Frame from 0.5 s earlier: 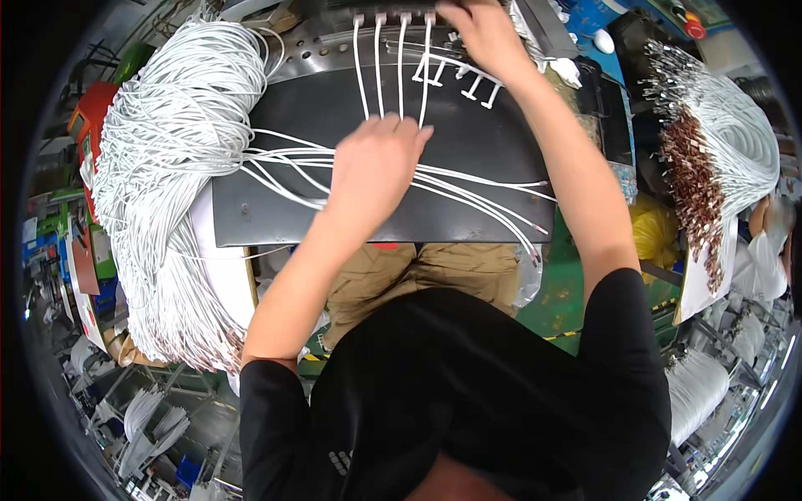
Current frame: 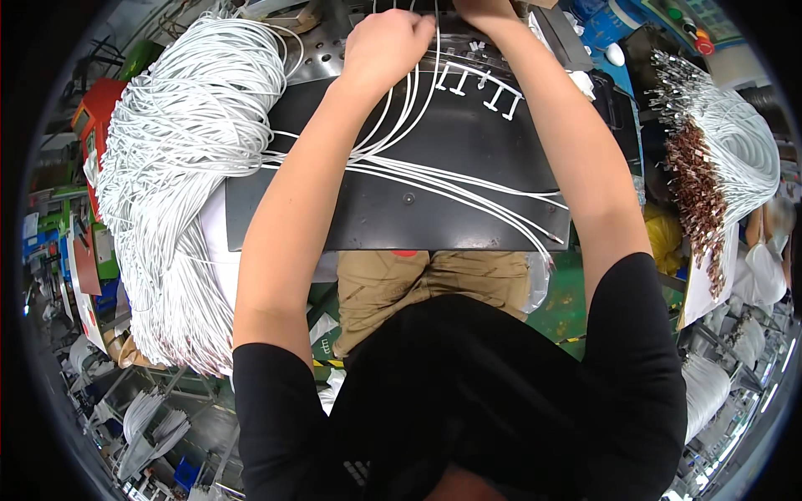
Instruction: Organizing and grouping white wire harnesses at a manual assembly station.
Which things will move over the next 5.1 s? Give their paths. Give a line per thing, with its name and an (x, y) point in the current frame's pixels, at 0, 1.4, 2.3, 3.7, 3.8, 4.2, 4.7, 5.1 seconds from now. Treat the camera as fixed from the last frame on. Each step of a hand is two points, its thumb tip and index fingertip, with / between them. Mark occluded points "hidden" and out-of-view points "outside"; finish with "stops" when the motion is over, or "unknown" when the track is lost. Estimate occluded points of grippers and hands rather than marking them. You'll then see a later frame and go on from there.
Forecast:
bunch of four white cables: (406, 81) (422, 104) stops
bunch of four white cables: (439, 179) (439, 179) (439, 179) (498, 168) (489, 133) (411, 273) (424, 205) (429, 219)
metal connector fixture bar: (460, 59) (460, 59) (460, 59) (460, 59) (460, 59) (460, 59) (465, 62) (479, 99)
left hand: (416, 36)/(410, 30) (318, 254)/(332, 258) (310, 250)/(319, 251) (455, 154)/(443, 146) (436, 150)/(419, 145) (463, 221)/(467, 233) (450, 101)/(458, 103) (468, 129)/(461, 133)
right hand: outside (512, 273)/(510, 270) (491, 257)/(476, 261) (526, 169)/(527, 154) (516, 164)/(516, 153) (515, 141)/(505, 129) (491, 79)/(493, 59) (489, 103)/(479, 107)

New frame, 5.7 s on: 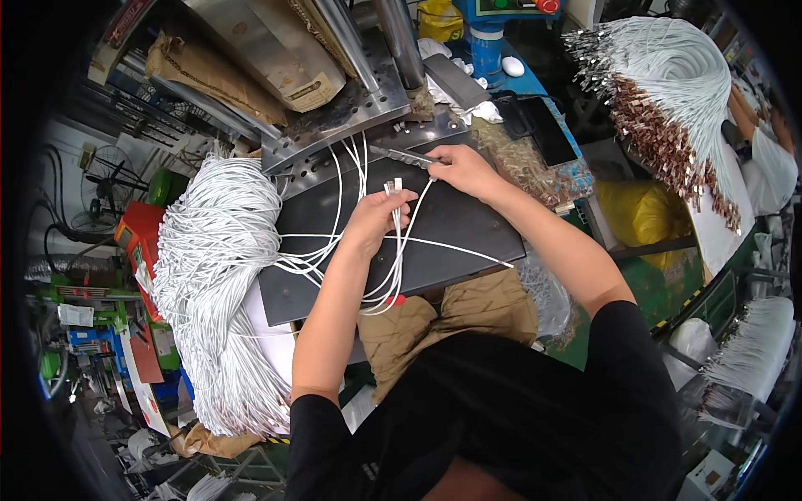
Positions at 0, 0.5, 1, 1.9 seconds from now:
metal connector fixture bar: (407, 158) (414, 163) (408, 170) (410, 181)
left hand: (408, 191)/(415, 197) (405, 186)/(413, 197) (410, 188)/(419, 203) (400, 193)/(407, 214)
right hand: (427, 172)/(423, 162) (422, 181)/(421, 169) (422, 192)/(423, 177) (431, 190)/(436, 180)

